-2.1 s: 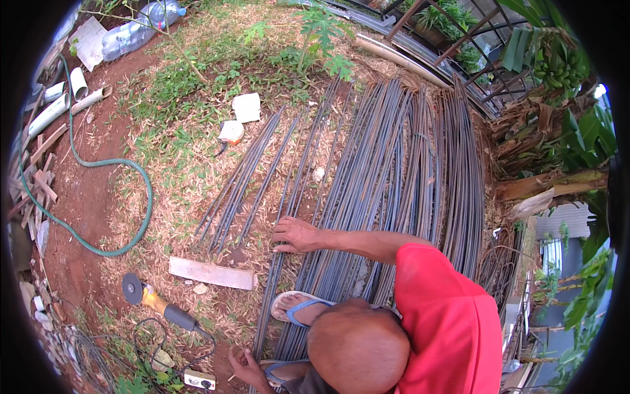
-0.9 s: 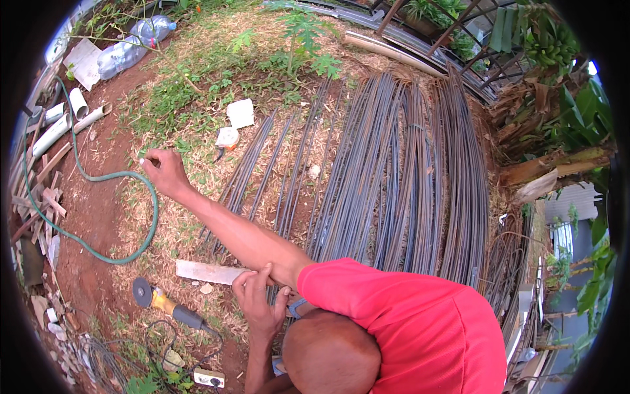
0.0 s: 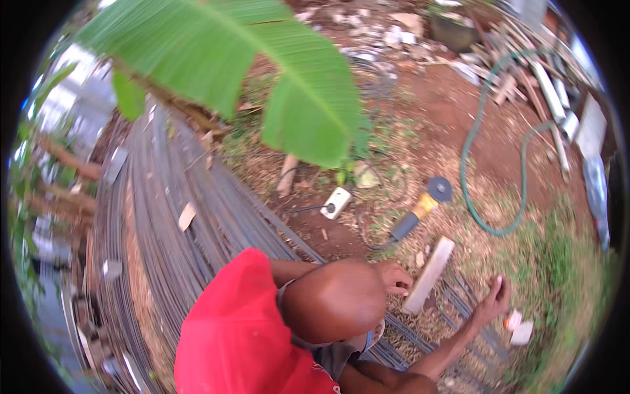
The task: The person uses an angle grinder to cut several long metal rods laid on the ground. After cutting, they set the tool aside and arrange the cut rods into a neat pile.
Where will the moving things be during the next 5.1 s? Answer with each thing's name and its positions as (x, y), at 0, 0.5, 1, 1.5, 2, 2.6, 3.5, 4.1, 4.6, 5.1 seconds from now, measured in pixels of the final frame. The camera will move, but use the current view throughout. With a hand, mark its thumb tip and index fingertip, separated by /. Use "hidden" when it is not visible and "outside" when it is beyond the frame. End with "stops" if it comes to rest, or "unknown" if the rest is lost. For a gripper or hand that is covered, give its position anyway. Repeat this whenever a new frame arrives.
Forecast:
left hand: (405, 294)/(406, 289) (348, 281)/(355, 272) (346, 284)/(356, 275) (330, 290)/(345, 278) (308, 258)/(306, 259) (252, 270)/(252, 272) (129, 348)/(145, 344) unknown
right hand: (500, 276)/(501, 274) (451, 273)/(454, 267) (415, 287)/(421, 296) (388, 285)/(396, 293) (455, 340)/(459, 344) unknown

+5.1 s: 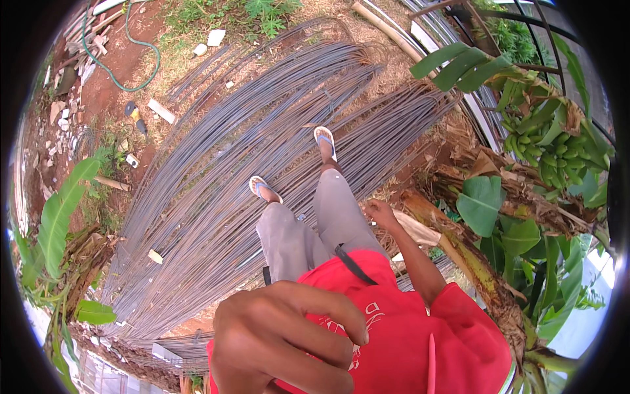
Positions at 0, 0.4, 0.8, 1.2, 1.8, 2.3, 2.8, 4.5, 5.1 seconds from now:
left hand: outside (310, 132)/(305, 127) (290, 111)/(289, 108) (293, 115)/(291, 111) (290, 128)/(289, 123) (292, 130)/(289, 126) (293, 128)/(289, 126) (290, 138)/(288, 133) (287, 136)/(286, 131)
right hand: (362, 208)/(364, 208) (364, 153)/(367, 153) (338, 114)/(341, 112) (336, 110)/(337, 114) (335, 109)/(340, 106) (335, 103)/(339, 102) (337, 95)/(343, 96) (340, 117)/(345, 122) (350, 123)/(354, 127)

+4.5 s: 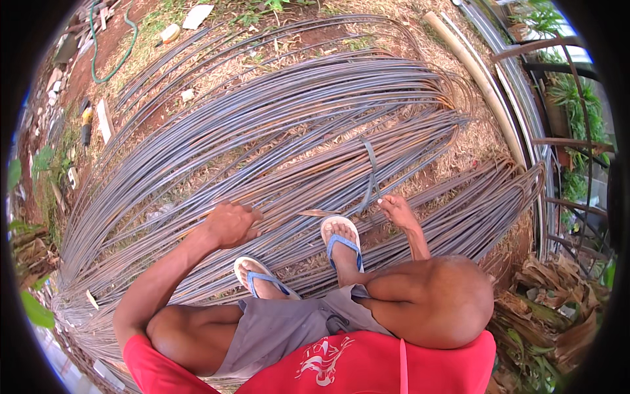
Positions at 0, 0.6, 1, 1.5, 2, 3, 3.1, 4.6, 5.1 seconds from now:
grey-green binding strap: (373, 165) (371, 164) (368, 158) (356, 139) (359, 142) (364, 146) (358, 146) (358, 187) (360, 155)
left hand: (256, 234)/(256, 220) (252, 228)/(254, 214) (258, 220)/(261, 205) (259, 228)/(259, 211) (276, 213)/(271, 198) (259, 226)/(258, 218) (255, 227)/(254, 219) (352, 167)/(357, 161) (344, 153)/(351, 146)
right hand: (376, 198)/(385, 208) (397, 219)/(404, 227) (431, 142)/(435, 135) (359, 149)/(364, 143) (360, 144)/(367, 132) (350, 183)/(354, 169) (351, 182)/(355, 169) (353, 232)/(353, 216) (394, 191)/(400, 181)

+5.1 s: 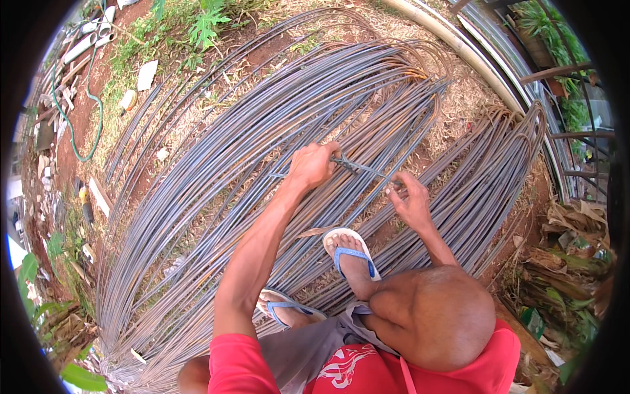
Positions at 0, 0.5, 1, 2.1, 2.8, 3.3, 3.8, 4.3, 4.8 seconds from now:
bunch of long rusty steel rods: (300, 217) (300, 217) (300, 217) (276, 221) (255, 219) (238, 230) (243, 221) (242, 226) (244, 227)
left hand: (329, 167)/(335, 157) (337, 178)/(336, 153) (268, 157)/(257, 142) (231, 252)/(225, 241) (185, 277)/(181, 276) (187, 307)/(182, 306) (200, 292)/(192, 291) (220, 303)/(217, 302) (220, 296)/(215, 294)
right hand: (391, 191)/(394, 178) (381, 172)/(392, 150) (355, 209)/(356, 191) (305, 180)/(301, 172) (276, 201)/(272, 192) (300, 212)/(306, 206) (289, 184)/(297, 178) (278, 211)/(276, 205) (273, 235)/(275, 228)

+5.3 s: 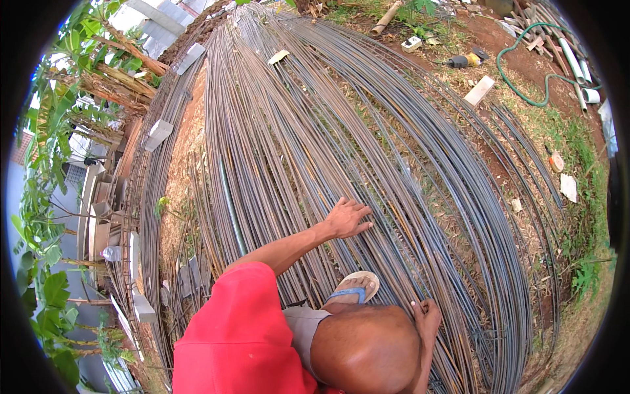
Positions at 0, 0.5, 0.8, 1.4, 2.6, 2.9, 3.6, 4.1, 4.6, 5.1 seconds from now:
bunch of long rusty steel rods: (404, 246) (396, 253) (394, 253) (392, 262) (384, 255) (390, 270) (376, 269) (390, 272) (406, 253) (401, 241)
left hand: (370, 224)/(366, 213) (361, 227)/(364, 215) (362, 226)/(367, 213) (357, 227)/(354, 209) (336, 223)/(310, 187) (365, 249)/(347, 219) (345, 248)/(325, 222) (363, 264)/(348, 235) (347, 267)/(333, 241) (349, 265)/(340, 243)
right hand: (412, 305)/(422, 309) (406, 310)/(421, 306) (408, 305)/(417, 301) (418, 325)/(423, 329) (420, 331)/(425, 332) (422, 348)/(427, 347) (405, 339)/(410, 341) (411, 354)/(415, 353) (439, 273)/(443, 270) (435, 234)/(439, 235)

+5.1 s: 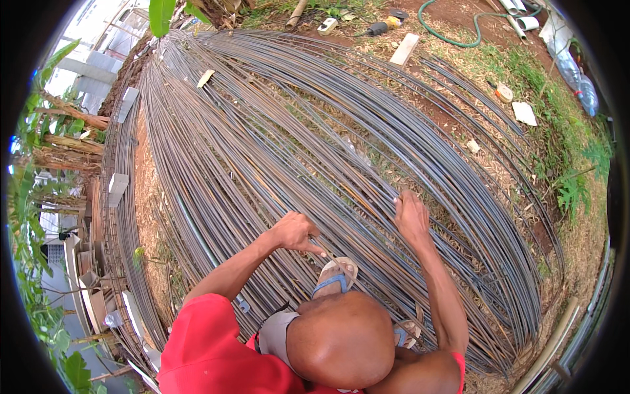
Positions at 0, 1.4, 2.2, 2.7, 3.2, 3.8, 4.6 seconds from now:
bunch of long rusty steel rods: (364, 217) (369, 207) (375, 204) (395, 216) (378, 209) (368, 199) (423, 246)
left hand: (322, 256)/(307, 237) (326, 199)/(299, 181) (335, 193)/(311, 176) (364, 232)/(335, 212) (342, 215)/(313, 197) (342, 188)/(318, 171) (315, 145)/(334, 140)
right hand: (396, 199)/(402, 199) (393, 172)/(396, 172) (389, 190)/(391, 181) (432, 218)/(435, 218) (401, 193)/(405, 194) (373, 220)/(389, 185) (374, 199)/(380, 180)

